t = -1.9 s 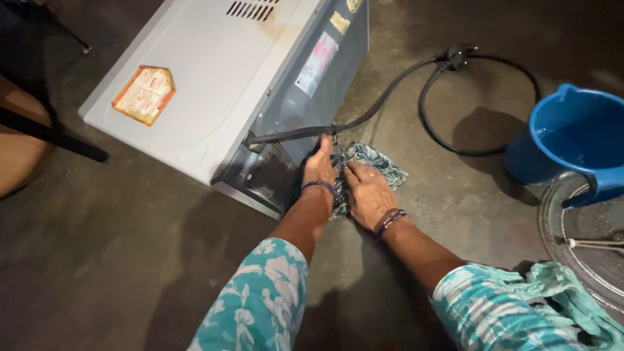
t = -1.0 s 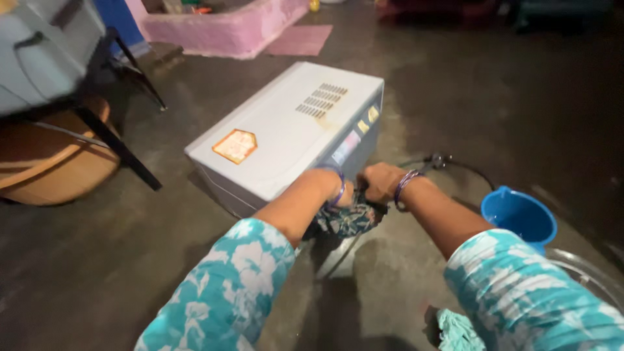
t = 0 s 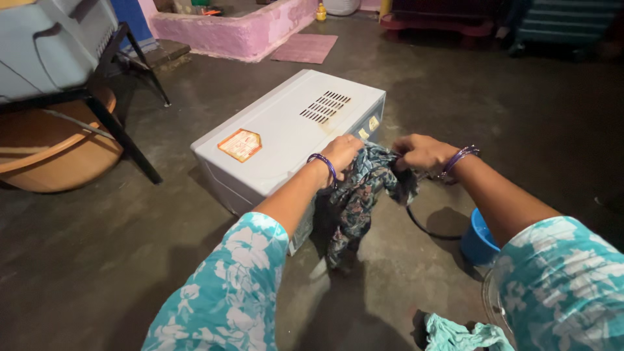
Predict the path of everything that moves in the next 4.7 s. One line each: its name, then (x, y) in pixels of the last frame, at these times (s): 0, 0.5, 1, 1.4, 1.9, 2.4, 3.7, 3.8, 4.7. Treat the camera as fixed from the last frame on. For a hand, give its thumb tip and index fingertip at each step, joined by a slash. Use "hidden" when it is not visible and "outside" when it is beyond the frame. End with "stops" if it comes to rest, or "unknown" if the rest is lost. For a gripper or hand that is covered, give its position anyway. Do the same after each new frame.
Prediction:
dark floral cloth: (359, 193) (360, 190) (347, 201) (379, 199) (351, 221) (368, 221) (367, 216) (371, 213) (360, 218)
black power cord with plug: (414, 220) (414, 220) (414, 220) (414, 224) (398, 167) (402, 170) (403, 168) stops
left hand: (363, 144)/(365, 150) (375, 134)/(367, 134) (361, 148)/(351, 144) (333, 180)/(337, 173) (336, 191)/(336, 182) (338, 187)/(339, 181) (348, 189)/(344, 188) (353, 189)/(344, 190) (352, 191)/(346, 200)
right hand: (400, 168)/(395, 158) (386, 153)/(387, 155) (376, 168)/(374, 168) (375, 155)/(376, 155) (345, 199)/(334, 178) (389, 203)/(376, 194) (392, 196)/(376, 185) (406, 196)/(386, 188) (370, 196)/(351, 185)

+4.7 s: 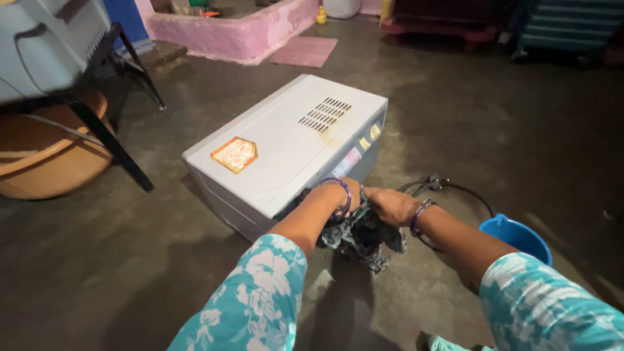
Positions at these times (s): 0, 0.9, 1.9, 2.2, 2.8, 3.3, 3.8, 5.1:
dark floral cloth: (361, 232) (364, 229) (382, 226) (371, 226) (387, 224) (400, 209) (407, 210) (464, 255)
black power cord with plug: (414, 184) (416, 186) (441, 188) (444, 187) (454, 189) (458, 180) (462, 167) (422, 185)
left hand: (352, 204)/(346, 213) (356, 209)/(356, 207) (370, 197)/(369, 206) (375, 198)/(370, 207) (387, 187)/(381, 198) (406, 171)/(389, 178) (420, 171)/(415, 178) (480, 228)/(477, 222)
right hand: (371, 209)/(351, 197) (385, 207)/(370, 194) (410, 208)/(394, 196) (401, 210)/(384, 197) (423, 201)/(408, 188) (428, 189)/(410, 170) (445, 190)/(426, 169) (526, 249)/(529, 231)

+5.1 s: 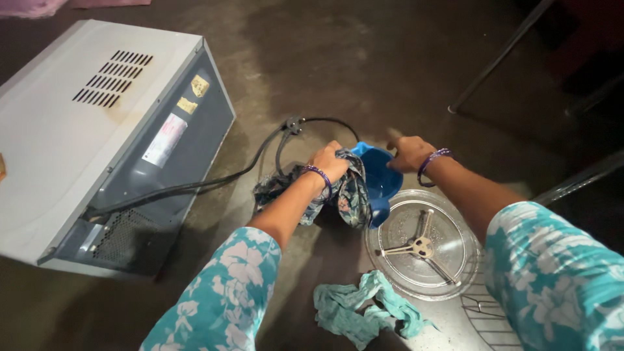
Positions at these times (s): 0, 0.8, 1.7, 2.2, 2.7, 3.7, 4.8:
dark floral cloth: (336, 192) (340, 180) (296, 162) (285, 172) (278, 189) (295, 173) (294, 162)
black power cord with plug: (278, 130) (278, 130) (329, 194) (264, 139) (318, 125) (329, 113) (314, 49)
blue plastic mug: (375, 180) (404, 163) (403, 156) stops
left hand: (344, 161)/(342, 154) (343, 156)/(345, 142) (286, 127)/(286, 114) (244, 164)/(241, 157) (254, 151)/(251, 152) (288, 127)/(286, 122) (288, 112)/(287, 122)
right hand: (390, 166)/(391, 147) (424, 154)/(437, 140) (298, 99)/(294, 120) (275, 119)/(274, 128) (274, 171)/(264, 140) (303, 138)/(294, 116) (286, 137)/(277, 116)

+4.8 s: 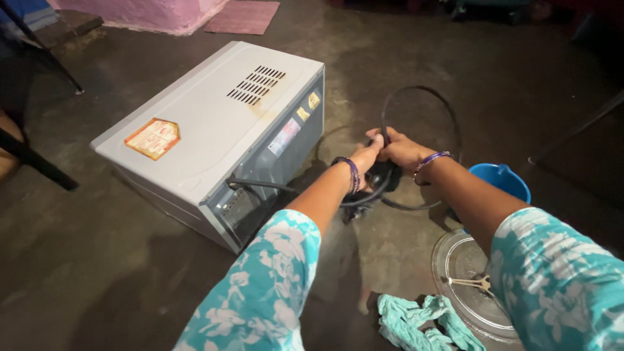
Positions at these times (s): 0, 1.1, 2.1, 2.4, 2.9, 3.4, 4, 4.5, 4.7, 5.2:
dark floral cloth: (375, 180) (384, 124) (379, 115) (370, 119) (332, 116) (368, 115) (373, 119) (374, 141) (385, 138) (382, 139)
black power cord with plug: (414, 88) (422, 82) (418, 58) (409, 61) (345, 158) (366, 155) (378, 169) (394, 168) (412, 163) (423, 190)
left hand: (380, 136)/(372, 145) (386, 112)/(366, 103) (385, 101)/(364, 94) (379, 99)/(359, 87) (329, 84)/(319, 83) (370, 90)/(365, 89) (378, 90)/(369, 92) (371, 96)/(365, 100) (381, 97)/(362, 100) (372, 105)/(340, 116)
right hand: (377, 156)/(371, 137) (379, 168)/(382, 160) (376, 152)/(371, 140) (368, 155)/(368, 151) (356, 180)/(349, 172) (369, 170)/(365, 170) (369, 141)/(373, 144) (394, 191)/(388, 190) (402, 146)/(401, 147) (421, 184)/(425, 189)

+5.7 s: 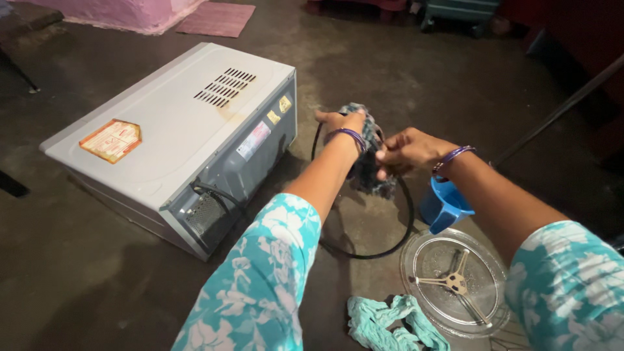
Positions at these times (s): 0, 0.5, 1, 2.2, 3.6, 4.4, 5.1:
dark floral cloth: (368, 146) (369, 153) (357, 161) (345, 152) (279, 199) (310, 215) (313, 205)
black power cord with plug: (408, 200) (434, 204) (430, 236) (428, 266) (418, 130) (388, 169) (386, 183)
left hand: (360, 112)/(320, 118) (363, 118)/(323, 120) (351, 123)/(325, 133) (330, 123)/(324, 126) (294, 177)/(287, 175) (326, 192)/(325, 178) (326, 209)/(302, 191)
right hand: (377, 156)/(378, 167) (382, 149)/(382, 160) (381, 184)/(380, 193) (354, 137)/(352, 154) (311, 118)/(301, 111) (337, 164)/(325, 169) (334, 186)/(323, 192)

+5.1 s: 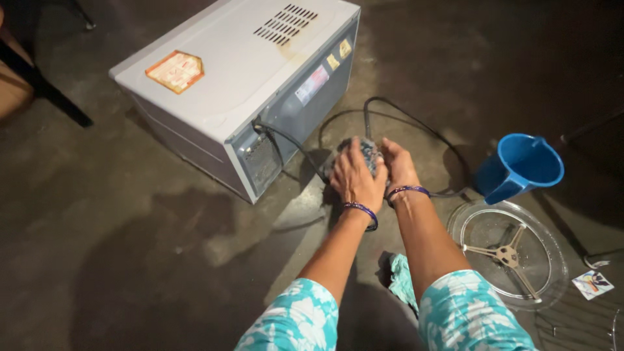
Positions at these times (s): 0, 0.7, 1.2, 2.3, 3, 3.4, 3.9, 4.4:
dark floral cloth: (365, 156) (363, 156) (345, 161) (368, 178) (371, 171) (367, 174) (364, 184) (375, 188)
left hand: (378, 162)/(355, 140) (376, 164)/(358, 140) (324, 135)/(339, 143) (380, 162)/(379, 159) (381, 158)/(371, 149) (381, 162)/(367, 157) (361, 151)/(357, 159) (375, 161)/(377, 156)
right hand: (385, 140)/(372, 145) (378, 150)/(372, 153) (387, 140)/(371, 150) (387, 150)/(376, 143) (377, 138)/(373, 145) (379, 146)/(373, 147) (382, 135)/(375, 149) (405, 129)/(391, 146)

